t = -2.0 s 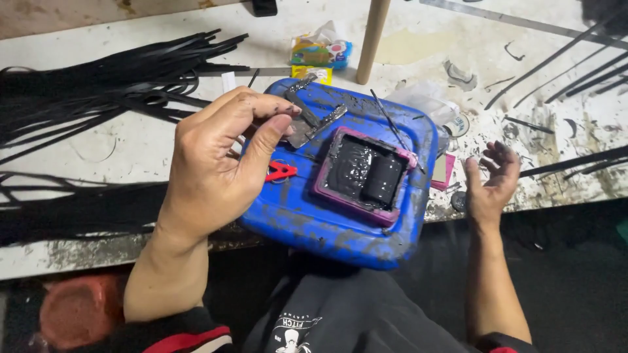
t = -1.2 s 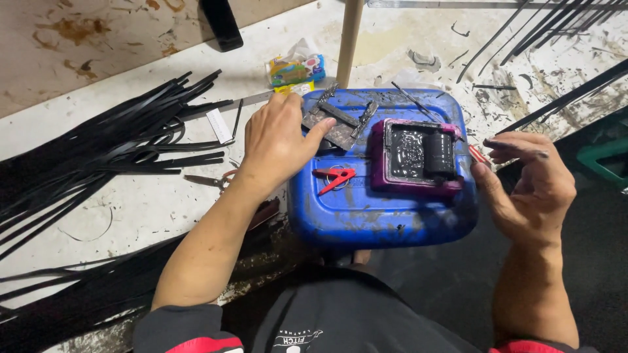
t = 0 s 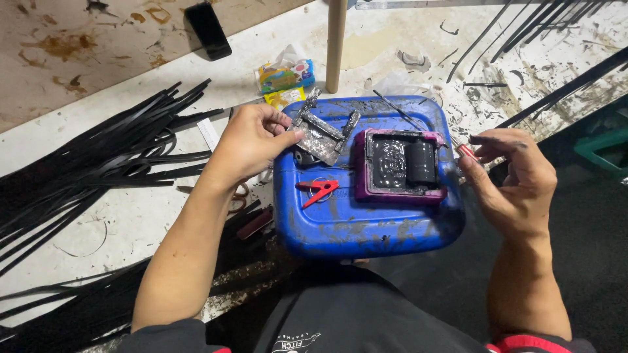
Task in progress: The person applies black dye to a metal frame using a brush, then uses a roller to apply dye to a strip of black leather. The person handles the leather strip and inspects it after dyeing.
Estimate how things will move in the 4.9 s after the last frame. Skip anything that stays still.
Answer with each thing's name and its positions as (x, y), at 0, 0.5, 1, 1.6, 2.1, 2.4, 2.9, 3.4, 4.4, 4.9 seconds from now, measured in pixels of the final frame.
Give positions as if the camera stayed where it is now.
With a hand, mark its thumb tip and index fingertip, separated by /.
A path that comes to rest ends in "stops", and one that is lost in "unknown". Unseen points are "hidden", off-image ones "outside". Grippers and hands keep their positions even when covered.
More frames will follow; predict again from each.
U-shaped metal frame plate: (323, 130) (329, 114) (338, 112) (340, 109) (346, 107) (355, 109) (366, 116) (376, 127) (381, 129) (378, 135)
thin dye applicator stick: (397, 110) (397, 110) (397, 110) (397, 110) (397, 110) (398, 112) (446, 122) (437, 148) (424, 189) (414, 207)
left hand: (304, 133)/(291, 132) (302, 109)/(298, 113) (312, 108)/(306, 111) (308, 108)/(304, 108) (313, 108)/(306, 110) (326, 105)/(318, 112) (335, 110)/(327, 112) (344, 122)/(336, 122) (350, 127)/(341, 128) (346, 133)/(339, 133)
right hand: (464, 155)/(479, 140) (416, 113)/(423, 115) (409, 124)/(418, 123) (434, 123)/(433, 119) (424, 124)/(433, 124) (423, 133)/(422, 125) (466, 154)/(469, 148) (459, 171)/(454, 162) (458, 211)/(458, 205) (448, 232)/(449, 228)

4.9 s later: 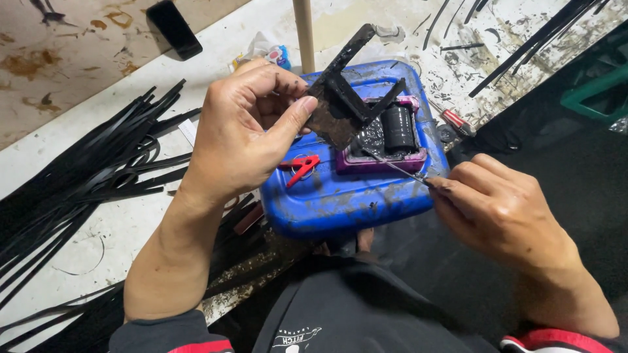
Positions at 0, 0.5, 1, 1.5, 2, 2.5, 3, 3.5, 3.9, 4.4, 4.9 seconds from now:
U-shaped metal frame plate: (346, 99) (347, 105) (355, 120) (348, 122) (336, 114) (334, 119) (326, 119) (314, 116) (307, 108) (314, 126) (323, 119)
thin dye applicator stick: (394, 168) (437, 126) (379, 120) (395, 98) (407, 161) (441, 173) (439, 83) (395, 66) (388, 58) (377, 66) (379, 80)
left hand: (314, 101)/(308, 102) (315, 105)/(307, 106) (315, 113)/(316, 113) (309, 113)/(312, 112) (301, 116)/(296, 119) (301, 120)/(296, 123) (294, 118)/(290, 119) (283, 113)/(283, 116) (274, 109)/(277, 103) (280, 114)/(279, 113) (288, 112)/(284, 114)
right hand: (434, 189)/(434, 186) (470, 152)/(472, 151) (405, 140)/(403, 141) (422, 129)/(416, 132) (440, 188)/(442, 189) (477, 192)/(477, 191) (468, 115)/(475, 118) (416, 97)/(417, 92) (409, 86)/(413, 84) (399, 87)/(404, 94) (432, 80)/(447, 99)

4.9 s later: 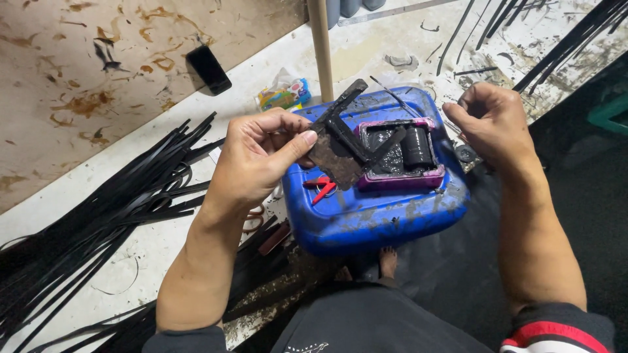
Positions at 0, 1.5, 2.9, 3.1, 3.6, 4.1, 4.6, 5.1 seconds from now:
U-shaped metal frame plate: (346, 141) (490, 152) (429, 137) (421, 135) (401, 132) (399, 142) (399, 144) (432, 133)
small black sponge piece: hidden (447, 168) (480, 120) (464, 115) (429, 146) (442, 130) (431, 146) (477, 122)
left hand: (315, 136)/(311, 138) (462, 161)/(453, 153) (395, 143)/(391, 139) (386, 142)/(384, 138) (365, 136)/(363, 133) (363, 141)/(360, 138) (362, 145)/(359, 140) (396, 134)/(393, 131)
right hand: (446, 104)/(462, 120) (437, 169)/(440, 170) (491, 126)/(501, 127) (475, 120)/(481, 122) (440, 145)/(445, 152) (450, 135)/(460, 145) (440, 147)/(447, 157) (489, 126)/(496, 139)

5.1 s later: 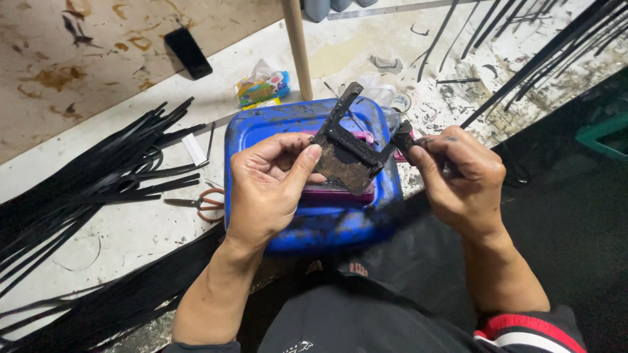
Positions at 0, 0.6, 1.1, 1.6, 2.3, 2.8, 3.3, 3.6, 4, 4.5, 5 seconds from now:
U-shaped metal frame plate: (352, 149) (435, 133) (450, 123) (434, 114) (415, 113) (433, 121) (432, 127) (434, 128) (436, 132) (434, 133) (437, 125)
small black sponge piece: (402, 141) (463, 153) (465, 149) (446, 137) (452, 127) (454, 57) (444, 66) (453, 65) (446, 75) (444, 73) (440, 75)
left hand: (316, 147)/(316, 143) (398, 132)/(395, 130) (417, 121)/(415, 120) (405, 113)/(402, 112) (386, 112)/(385, 112) (399, 117)/(402, 117) (401, 120)/(404, 120) (402, 121)/(405, 121) (404, 124)/(408, 124) (400, 127)/(404, 124) (404, 116)/(408, 114)
right hand: (412, 146)/(419, 159) (475, 159)/(479, 167) (474, 151)/(480, 157) (455, 138)/(459, 144) (456, 125)/(458, 131) (464, 65)/(468, 66) (457, 73)/(461, 84) (458, 77)/(464, 86) (460, 80)/(467, 94) (457, 81)/(460, 91) (459, 75)/(463, 88)

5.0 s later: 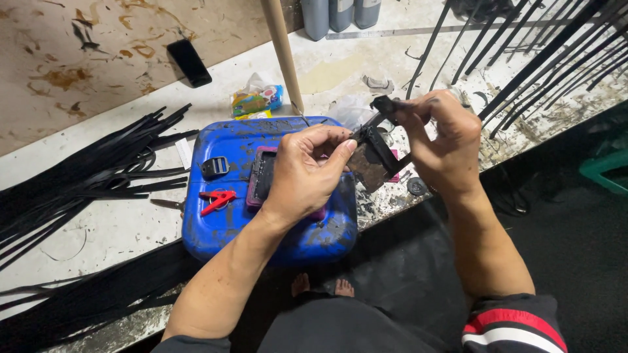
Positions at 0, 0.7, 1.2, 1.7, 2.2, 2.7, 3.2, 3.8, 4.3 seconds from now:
U-shaped metal frame plate: (380, 152) (393, 151) (393, 152) (390, 143) (393, 137) (396, 142) (400, 148) (413, 170) (426, 174)
small black sponge piece: (384, 106) (397, 114) (387, 128) (407, 148) (416, 147) (396, 130) (457, 99) hidden hidden
left hand: (350, 141)/(354, 139) (361, 140)/(365, 139) (365, 141)/(367, 140) (366, 133)/(369, 134) (370, 130)/(371, 133) (376, 133)/(379, 132) (375, 135)/(374, 137) (388, 166)/(390, 166) (403, 173)/(403, 172)
right hand: (401, 107)/(404, 119) (411, 114)/(415, 125) (399, 128)/(409, 139) (423, 139)/(421, 142) (432, 142)/(434, 142) (414, 125)/(416, 124) (475, 103)/(481, 102) (404, 178)/(400, 173) (407, 204)/(404, 197)

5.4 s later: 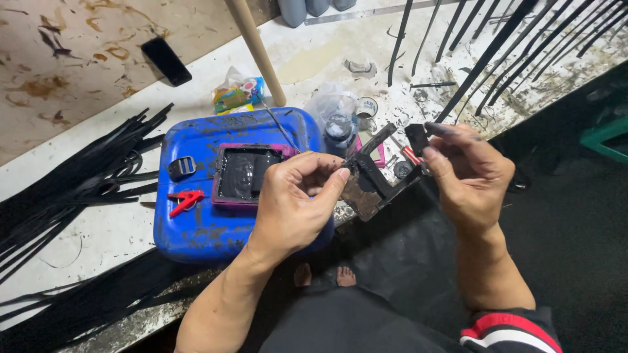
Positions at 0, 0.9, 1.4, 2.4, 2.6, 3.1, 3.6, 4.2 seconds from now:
U-shaped metal frame plate: (374, 178) (362, 180) (366, 182) (368, 189) (369, 190) (366, 187) (370, 185) (363, 188)
small black sponge piece: (417, 137) (378, 151) (391, 139) (370, 143) (373, 139) (362, 154) (370, 163) (378, 178)
left hand: (345, 171)/(347, 173) (335, 175)/(340, 169) (333, 178)/(339, 174) (339, 180)/(343, 180) (338, 181)/(344, 180) (338, 179)/(343, 179) (338, 176)/(342, 175) (332, 176)/(336, 176)
right hand: (427, 153)/(435, 131) (392, 159)/(387, 155) (400, 147)/(399, 136) (380, 152)/(379, 140) (383, 150)/(382, 138) (377, 162)/(375, 154) (386, 166)/(381, 163) (397, 181)/(389, 179)

